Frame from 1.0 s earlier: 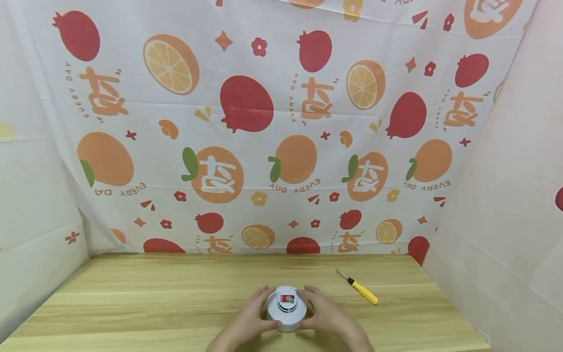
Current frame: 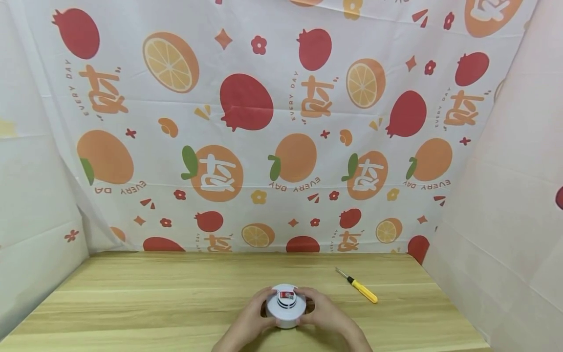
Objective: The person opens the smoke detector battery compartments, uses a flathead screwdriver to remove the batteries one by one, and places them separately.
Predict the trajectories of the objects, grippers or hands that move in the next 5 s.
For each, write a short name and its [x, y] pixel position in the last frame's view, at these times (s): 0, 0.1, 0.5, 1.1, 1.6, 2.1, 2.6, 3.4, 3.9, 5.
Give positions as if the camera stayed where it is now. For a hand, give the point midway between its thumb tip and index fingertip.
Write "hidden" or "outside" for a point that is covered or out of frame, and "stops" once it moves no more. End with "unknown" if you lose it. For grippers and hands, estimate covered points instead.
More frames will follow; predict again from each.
white round smoke detector: [286, 306] [286, 305] [284, 300] [284, 292] [284, 294] [285, 298] [282, 304] [280, 305] [278, 304] [272, 302]
white mounting plate cover: hidden hidden hidden [286, 297] [284, 296] [285, 297] [282, 301] [280, 301] [278, 300] [272, 298]
left hand: [265, 308] [264, 306] [262, 299] [260, 293] [255, 293] [254, 296] [251, 302] [252, 296] [249, 294] [247, 301]
right hand: [279, 308] [279, 306] [281, 299] [283, 287] [284, 288] [283, 295] [280, 305] [278, 296] [274, 297] [267, 300]

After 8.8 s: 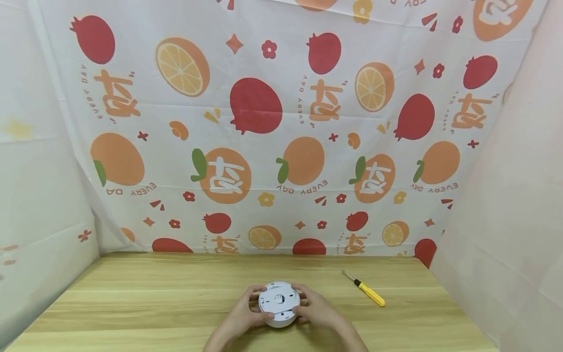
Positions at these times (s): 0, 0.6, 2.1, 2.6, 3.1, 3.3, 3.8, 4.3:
white mounting plate cover: [279, 299] [279, 301] [279, 297] [285, 293] [297, 288] [300, 287] [311, 286] [321, 286]
right hand: [275, 301] [271, 301] [271, 300] [275, 297] [289, 292] [293, 291] [303, 290] [312, 290]

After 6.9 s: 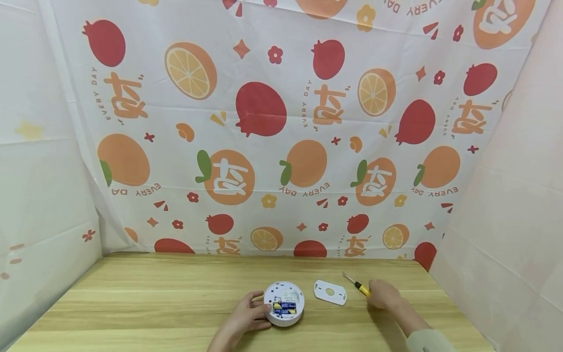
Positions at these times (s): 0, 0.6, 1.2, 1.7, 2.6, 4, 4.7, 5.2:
yellow-handled flathead screwdriver: [362, 289] [363, 289] [359, 285] [348, 288] [332, 295] [313, 297] stops
right hand: [359, 300] [362, 300] [353, 295] [345, 296] [330, 300] [312, 292] [307, 293] [312, 293]

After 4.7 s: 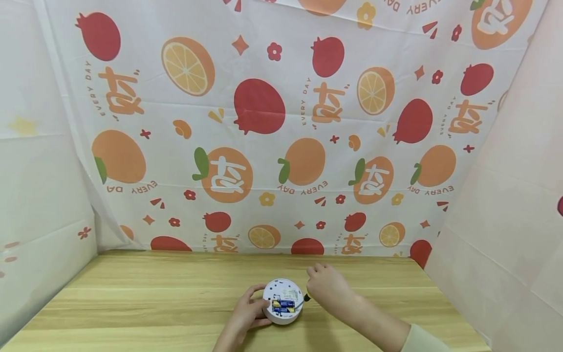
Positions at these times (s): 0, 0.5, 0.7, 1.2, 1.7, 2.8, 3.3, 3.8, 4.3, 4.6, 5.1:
yellow-handled flathead screwdriver: [307, 297] [311, 297] [314, 298] [321, 302] [323, 304] [324, 302] [323, 298] [324, 292] [321, 296] stops
right hand: [305, 291] [310, 292] [316, 294] [320, 300] [320, 308] [322, 307] [321, 302] [321, 298] stops

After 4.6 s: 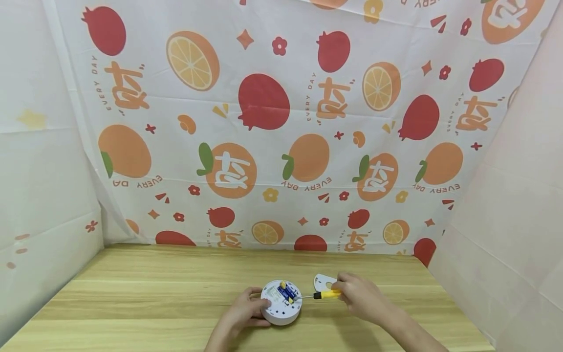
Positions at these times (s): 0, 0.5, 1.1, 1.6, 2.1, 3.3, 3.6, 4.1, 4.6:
yellow-handled flathead screwdriver: [323, 294] [321, 292] [313, 286] [312, 288] [314, 291] [322, 302] stops
right hand: [321, 296] [321, 293] [311, 281] [306, 281] [312, 287] [321, 307] [321, 308] stops

